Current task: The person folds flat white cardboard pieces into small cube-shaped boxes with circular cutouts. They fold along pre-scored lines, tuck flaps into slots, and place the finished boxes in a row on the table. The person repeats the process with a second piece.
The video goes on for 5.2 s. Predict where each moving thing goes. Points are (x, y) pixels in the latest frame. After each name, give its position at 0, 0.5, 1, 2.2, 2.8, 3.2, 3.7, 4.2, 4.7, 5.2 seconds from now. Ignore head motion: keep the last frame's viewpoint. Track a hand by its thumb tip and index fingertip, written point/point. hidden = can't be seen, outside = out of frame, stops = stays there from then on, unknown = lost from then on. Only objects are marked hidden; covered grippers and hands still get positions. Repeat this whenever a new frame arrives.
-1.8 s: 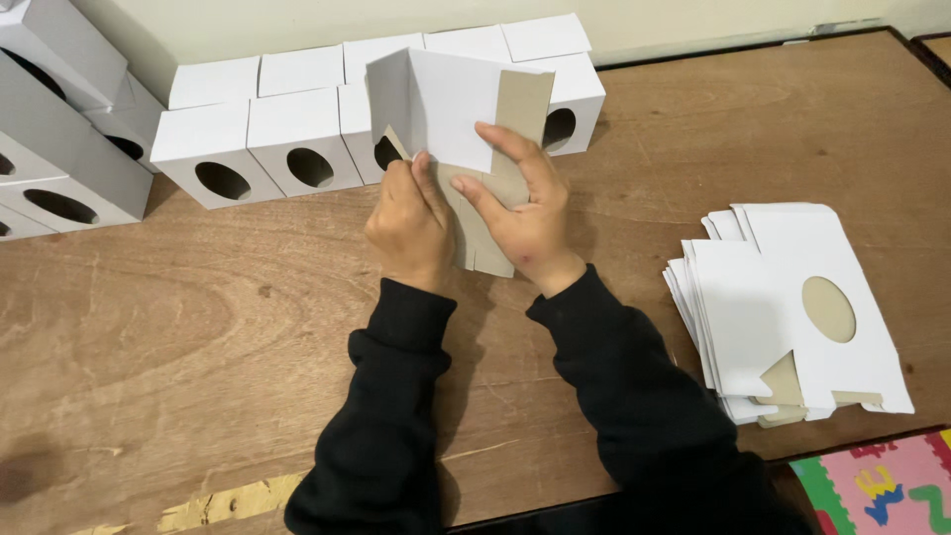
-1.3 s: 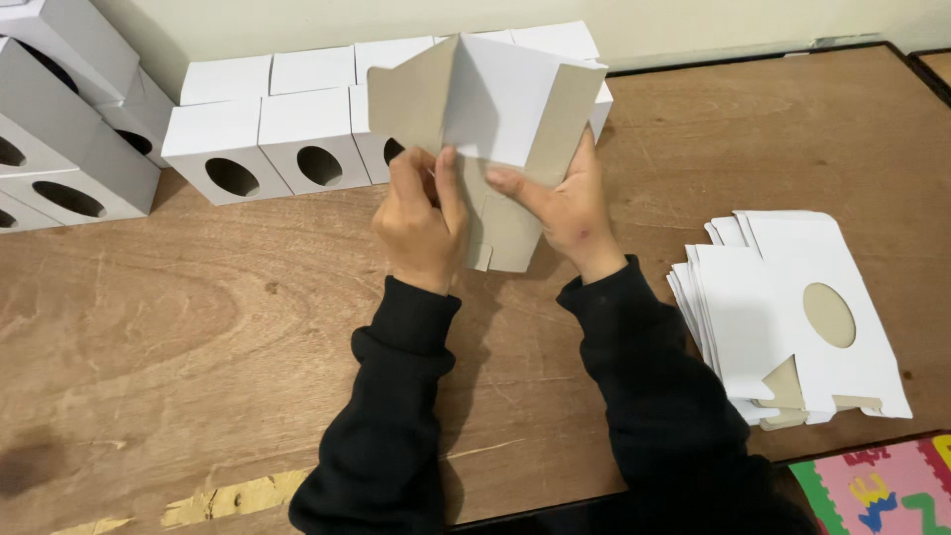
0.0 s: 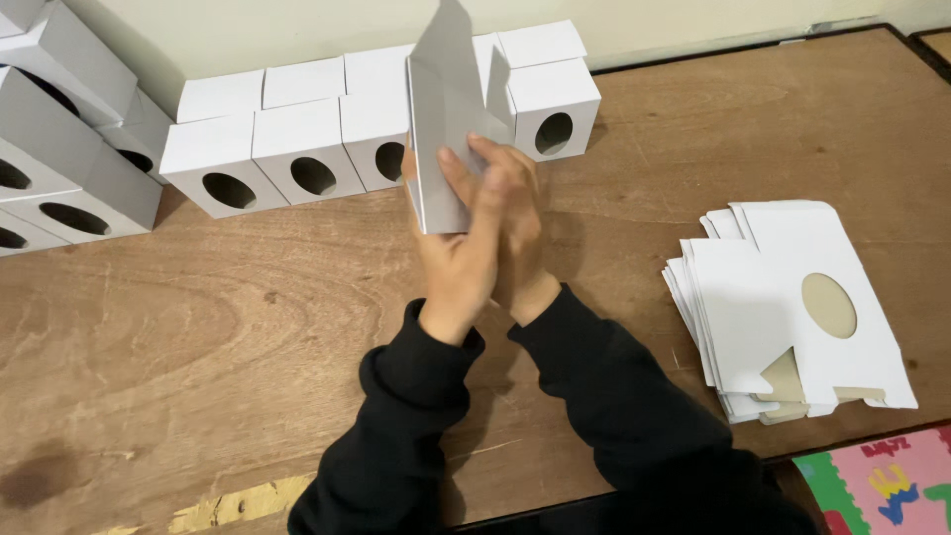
white cardboard box blank: (450, 119) (474, 171) (448, 170) (464, 258) (460, 251) (449, 241) (446, 240) (491, 144) (444, 142) (452, 133)
left hand: (452, 186)/(421, 124) (444, 187)/(442, 163) (446, 178)/(436, 128) (458, 210)/(465, 195) (453, 196)/(462, 186) (436, 182)/(442, 177) (429, 177)/(434, 168) (404, 147)/(435, 115) (392, 146)/(397, 156) (410, 138)/(413, 136)
right hand: (442, 195)/(445, 153) (542, 140)/(599, 47) (459, 191)/(450, 158) (499, 175)/(524, 225) (488, 179)/(535, 221) (470, 199)/(522, 234) (479, 213)/(513, 237) (531, 159)/(543, 180) (572, 120)/(534, 132) (506, 165)/(508, 165)

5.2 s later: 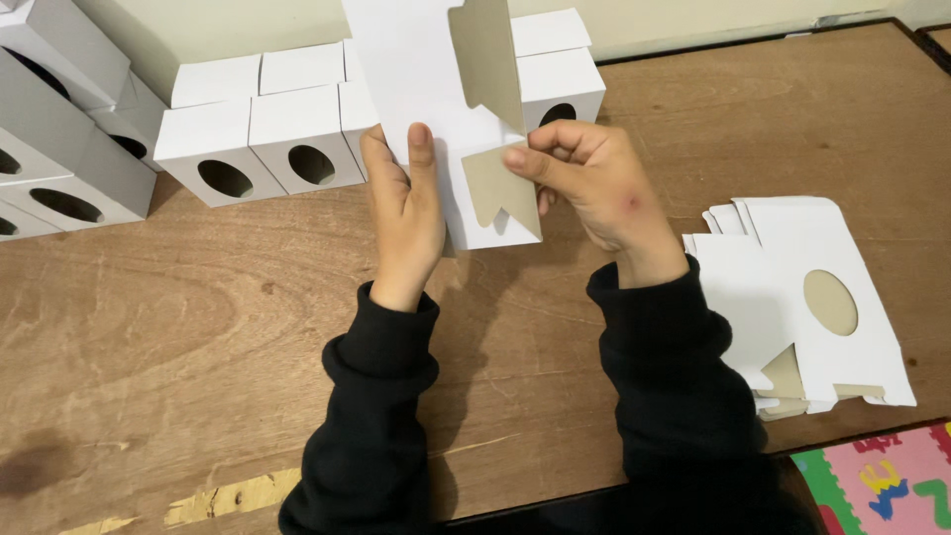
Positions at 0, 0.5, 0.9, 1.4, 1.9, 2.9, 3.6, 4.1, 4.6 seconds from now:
white cardboard box blank: (453, 119) (455, 119) (423, 111) (388, 110) (411, 96) (464, 91) (471, 139) (497, 173) (488, 232)
left hand: (411, 123)/(413, 122) (479, 149)/(410, 123) (445, 139)/(381, 120) (414, 127)/(357, 119) (431, 131)/(347, 121) (406, 133)/(381, 94) (438, 181)/(425, 153) (445, 167)/(400, 120) (476, 193)/(459, 160)
right hand: (509, 153)/(510, 153) (508, 142)/(518, 156) (492, 154)/(495, 143) (469, 201)/(461, 157) (493, 163)/(502, 110) (518, 133)/(525, 130) (556, 115)/(551, 127) (544, 148)/(575, 77) (510, 171)/(519, 145)

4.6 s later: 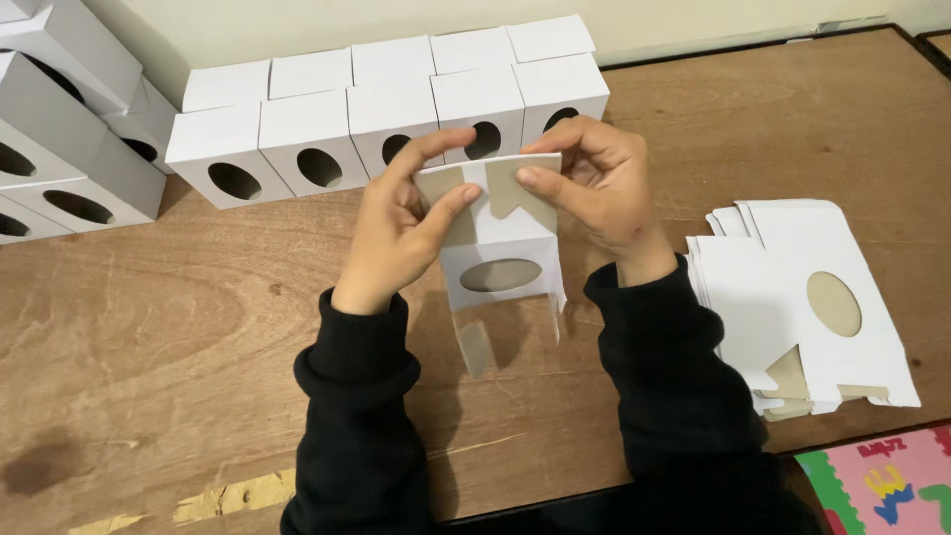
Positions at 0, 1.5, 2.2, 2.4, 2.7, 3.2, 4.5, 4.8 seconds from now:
white cardboard box blank: (495, 230) (442, 188) (484, 167) (481, 167) (478, 158) (492, 152) (454, 203) (470, 178)
left hand: (483, 192)/(467, 160) (367, 125)/(308, 116) (474, 169)/(438, 149) (472, 164)/(435, 143) (473, 162)/(434, 148) (482, 168)/(429, 188) (392, 131)/(363, 122) (382, 123)/(368, 112)
right hand: (516, 171)/(525, 145) (508, 175)/(498, 170) (553, 148)/(571, 142) (541, 161)/(563, 132) (519, 170)/(546, 123) (540, 146)/(538, 143) (488, 197)/(481, 178) (507, 160)/(503, 157)

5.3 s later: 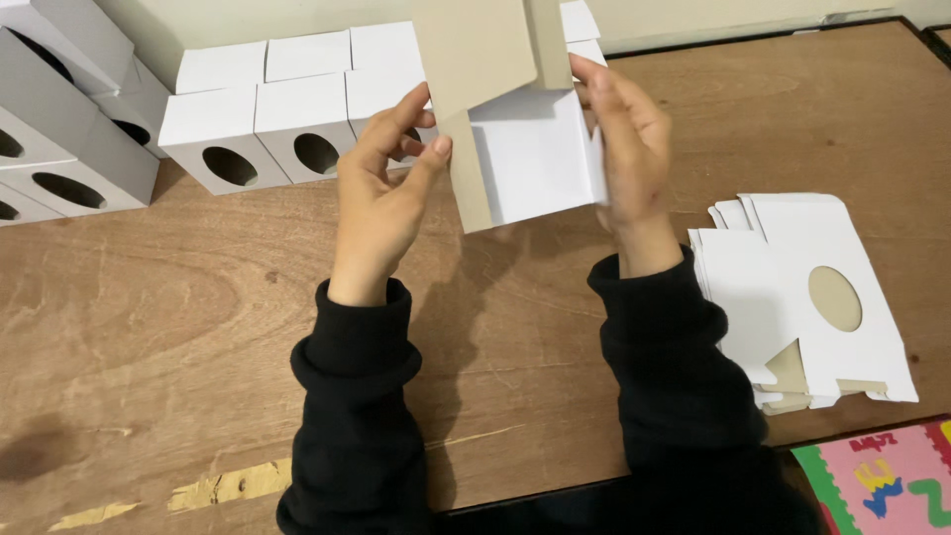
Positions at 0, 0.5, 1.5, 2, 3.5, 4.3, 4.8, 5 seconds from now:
white cardboard box blank: (508, 107) (498, 93) (514, 179) (489, 192) (469, 138) (486, 153) (474, 167) (474, 154)
left hand: (443, 144)/(426, 85) (432, 125)/(452, 170) (507, 170)/(435, 126) (496, 169)/(483, 154) (446, 115)/(449, 110) (512, 193)/(422, 91) (461, 176)/(383, 91) (483, 162)/(387, 96)
right hand: (602, 83)/(566, 60) (612, 91)/(562, 70) (541, 139)/(551, 126) (511, 153)/(521, 117) (528, 121)/(554, 179) (567, 198)/(515, 70) (578, 174)/(557, 76) (479, 211)/(515, 105)

